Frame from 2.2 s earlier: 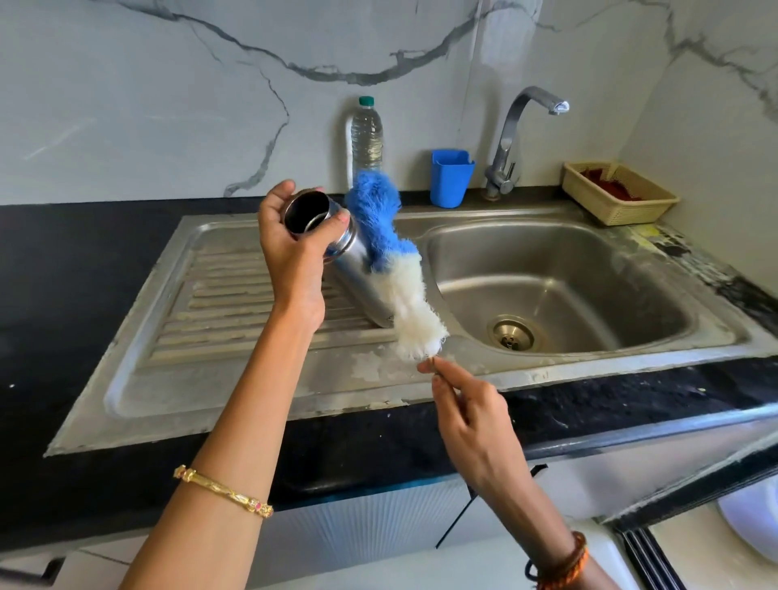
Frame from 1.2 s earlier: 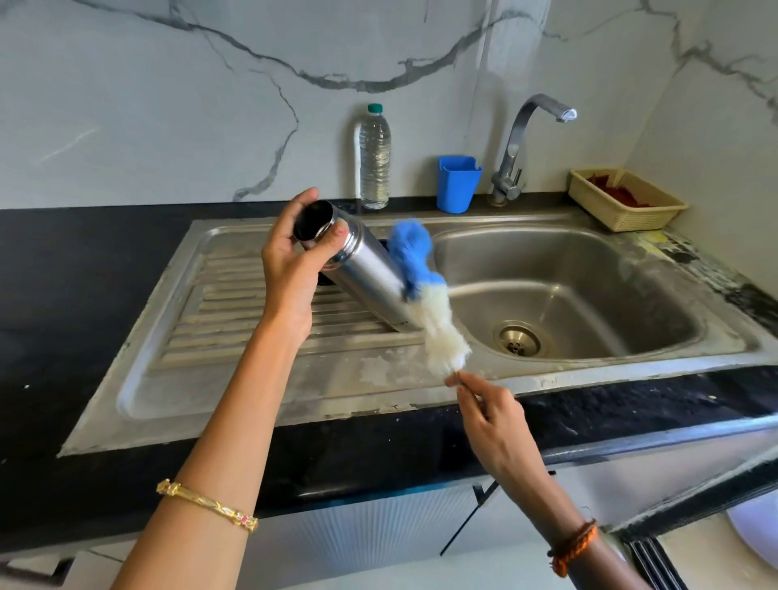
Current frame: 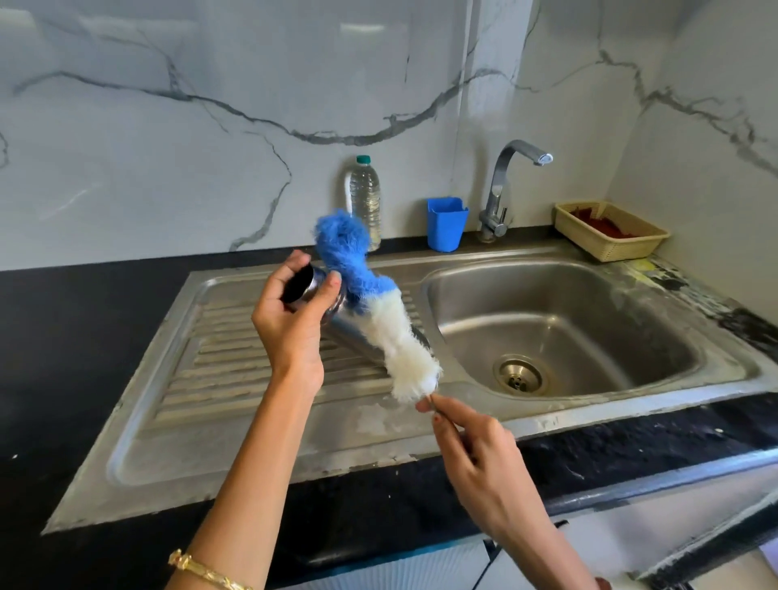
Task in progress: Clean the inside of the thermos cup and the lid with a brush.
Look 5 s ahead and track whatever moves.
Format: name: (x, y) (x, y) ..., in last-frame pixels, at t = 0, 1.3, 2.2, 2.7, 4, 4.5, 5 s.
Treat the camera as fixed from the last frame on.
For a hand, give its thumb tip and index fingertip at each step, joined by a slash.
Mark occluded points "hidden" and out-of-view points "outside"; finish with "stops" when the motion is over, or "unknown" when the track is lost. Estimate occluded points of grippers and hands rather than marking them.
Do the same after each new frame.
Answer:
stainless steel thermos body: (350, 319) (344, 253) (361, 238) (400, 240) (216, 278) (210, 293) (210, 293)
blue and white bottle brush: (389, 328) (462, 319) (474, 322) (459, 332) (405, 263) (411, 256) (442, 279)
left hand: (337, 277)/(306, 255) (264, 224)/(267, 235) (306, 202)/(303, 206) (404, 185)/(383, 180) (219, 207)/(195, 193) (295, 250)/(284, 220) (326, 292)/(307, 279)
right hand: (438, 413)/(414, 413) (486, 388)/(460, 388) (497, 382)/(481, 384) (517, 366)/(500, 374) (433, 318)/(415, 314) (429, 312)/(416, 306) (456, 330)/(447, 322)

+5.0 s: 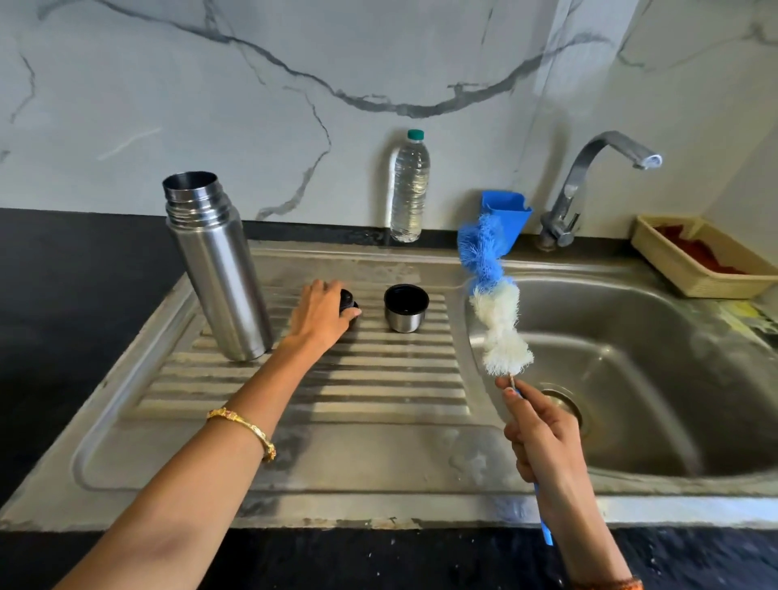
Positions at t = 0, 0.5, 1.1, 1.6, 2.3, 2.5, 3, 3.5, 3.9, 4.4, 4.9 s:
blue and white bottle brush: (497, 315) (520, 301) (610, 320) (605, 302) (615, 291) (623, 275) (596, 275) (606, 283) (614, 278) (610, 273) (606, 265)
black thermos stopper lid: (346, 304) (427, 257) (555, 245) (545, 234) (560, 216) (573, 223) (539, 211) (550, 217) (547, 212) (550, 219) (552, 221)
left hand: (357, 301)/(338, 282) (420, 248)/(411, 243) (534, 236)/(525, 234) (526, 229)/(517, 229) (536, 208)/(535, 211) (546, 217)/(549, 219) (515, 199)/(517, 206) (522, 209)/(526, 212) (516, 204)/(522, 208) (521, 213)/(527, 213) (524, 219)/(528, 213)
right hand: (506, 384)/(495, 369) (556, 387)/(531, 385) (636, 388)/(636, 419) (633, 375)/(629, 397) (647, 363)/(628, 373) (644, 350)/(630, 357) (627, 344)/(611, 355) (639, 355)/(617, 365) (655, 363)/(623, 350) (634, 342)/(612, 349) (641, 336)/(621, 349)

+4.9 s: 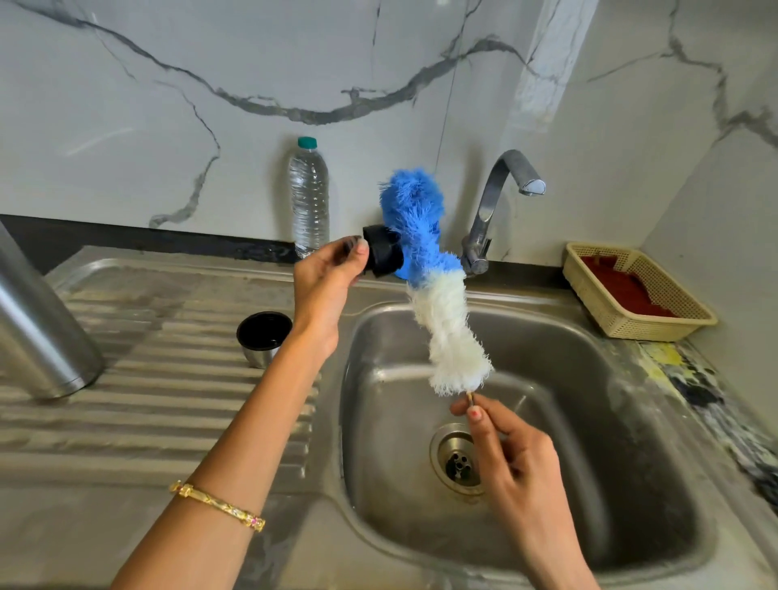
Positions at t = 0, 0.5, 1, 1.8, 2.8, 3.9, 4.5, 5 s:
blue and white bottle brush: (441, 307) (447, 289) (435, 335) (443, 295) (432, 314) (448, 344) (463, 304) (450, 317)
black thermos stopper lid: (379, 251) (382, 243) (374, 231) (367, 235) (358, 258) (363, 257) (376, 242) (373, 259)
left hand: (367, 246)/(368, 238) (370, 249)/(387, 252) (362, 237)/(371, 240) (359, 248)/(351, 214) (360, 273)/(347, 236) (366, 277)/(351, 237) (373, 249)/(362, 209) (359, 249)/(366, 221)
right hand: (472, 400)/(450, 414) (470, 383)/(445, 399) (466, 425)/(438, 440) (474, 404)/(448, 411) (451, 415)/(434, 428) (475, 463)/(452, 440) (497, 423)/(466, 418) (506, 434)/(469, 406)

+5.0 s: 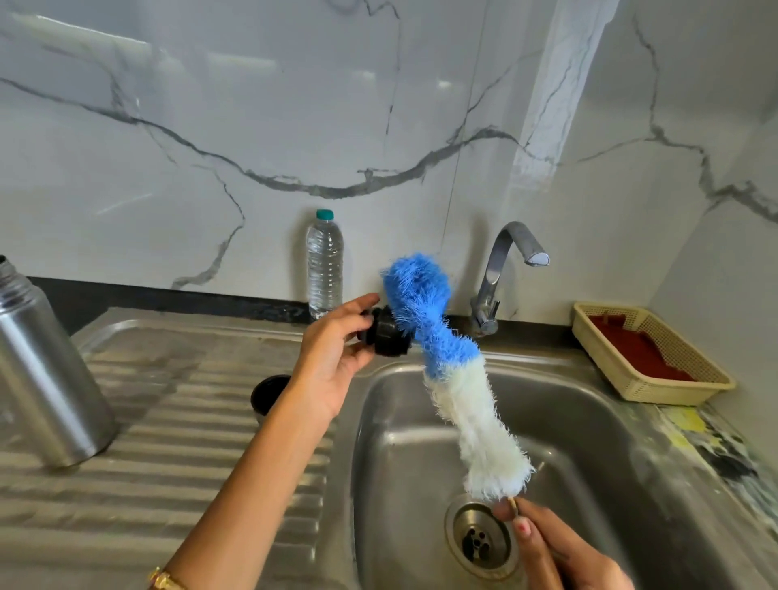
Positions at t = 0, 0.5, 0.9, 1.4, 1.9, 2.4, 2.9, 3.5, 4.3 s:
blue and white bottle brush: (463, 398) (456, 341) (453, 351) (444, 379) (455, 368) (430, 382) (451, 402) (444, 413) (430, 394)
black thermos stopper lid: (385, 331) (391, 300) (376, 301) (370, 312) (387, 311) (358, 312) (352, 334) (368, 365) (342, 314)
left hand: (373, 321)/(379, 296) (380, 295)/(377, 268) (351, 297)/(369, 300) (356, 312)/(375, 316) (364, 314)/(381, 321) (346, 318)/(358, 325) (343, 313)/(337, 319) (390, 365)/(381, 339) (351, 294)/(347, 290)
right hand: (525, 528)/(484, 492) (485, 435)/(467, 450) (499, 443)/(471, 469) (488, 477)/(466, 504) (482, 458)/(460, 477) (464, 466)/(438, 487) (480, 500)/(452, 517) (486, 513)/(455, 532) (472, 489)/(449, 516)

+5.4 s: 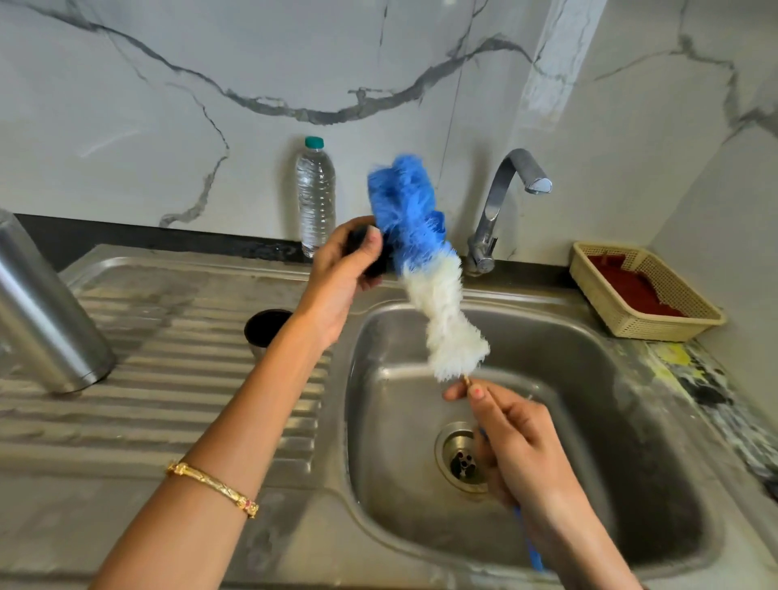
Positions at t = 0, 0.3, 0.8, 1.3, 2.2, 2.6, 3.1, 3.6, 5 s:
blue and white bottle brush: (435, 291) (434, 309) (431, 286) (428, 315) (428, 316) (437, 281) (435, 297) (432, 316) (431, 309)
black thermos stopper lid: (368, 249) (354, 250) (372, 241) (346, 253) (364, 229) (373, 215) (385, 255) (352, 227) (374, 244)
left hand: (379, 233)/(381, 223) (385, 264)/(366, 217) (395, 271)/(372, 205) (368, 271)/(340, 225) (384, 259)/(366, 197) (370, 218)/(376, 215) (381, 249)/(384, 242) (383, 246)/(347, 207) (382, 243)/(369, 219)
right hand: (470, 389)/(446, 408) (476, 398)/(454, 416) (466, 364)/(451, 385) (463, 401)/(442, 416) (469, 396)/(445, 412) (467, 371)/(437, 383) (462, 378)/(435, 391) (454, 412)/(426, 415) (461, 400)/(433, 404)

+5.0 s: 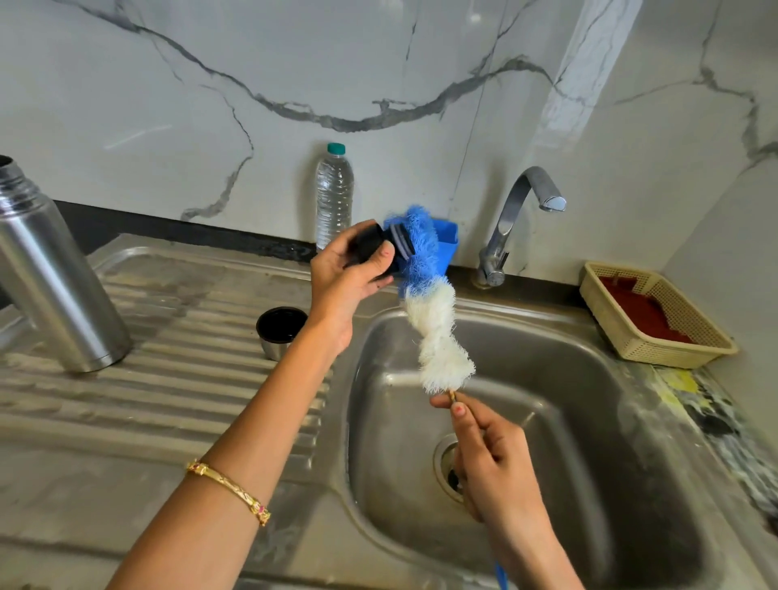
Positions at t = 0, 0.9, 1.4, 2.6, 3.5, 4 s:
blue and white bottle brush: (433, 315) (381, 316) (332, 323) (370, 328) (341, 312) (356, 316)
black thermos stopper lid: (382, 248) (129, 355) (105, 353) (120, 355) stops
small steel thermos cup: (281, 331) (281, 331) (281, 331) (276, 283) (275, 235) (281, 234)
left hand: (389, 249)/(377, 225) (220, 347)/(169, 323) (203, 354)/(156, 317) (297, 309)/(276, 262) (302, 208)/(286, 195) (296, 198)/(296, 194)
right hand: (459, 405)/(432, 407) (395, 394)/(367, 395) (345, 393)/(321, 392) (430, 412)/(432, 410) (385, 395)/(390, 403) (402, 379)/(403, 402)

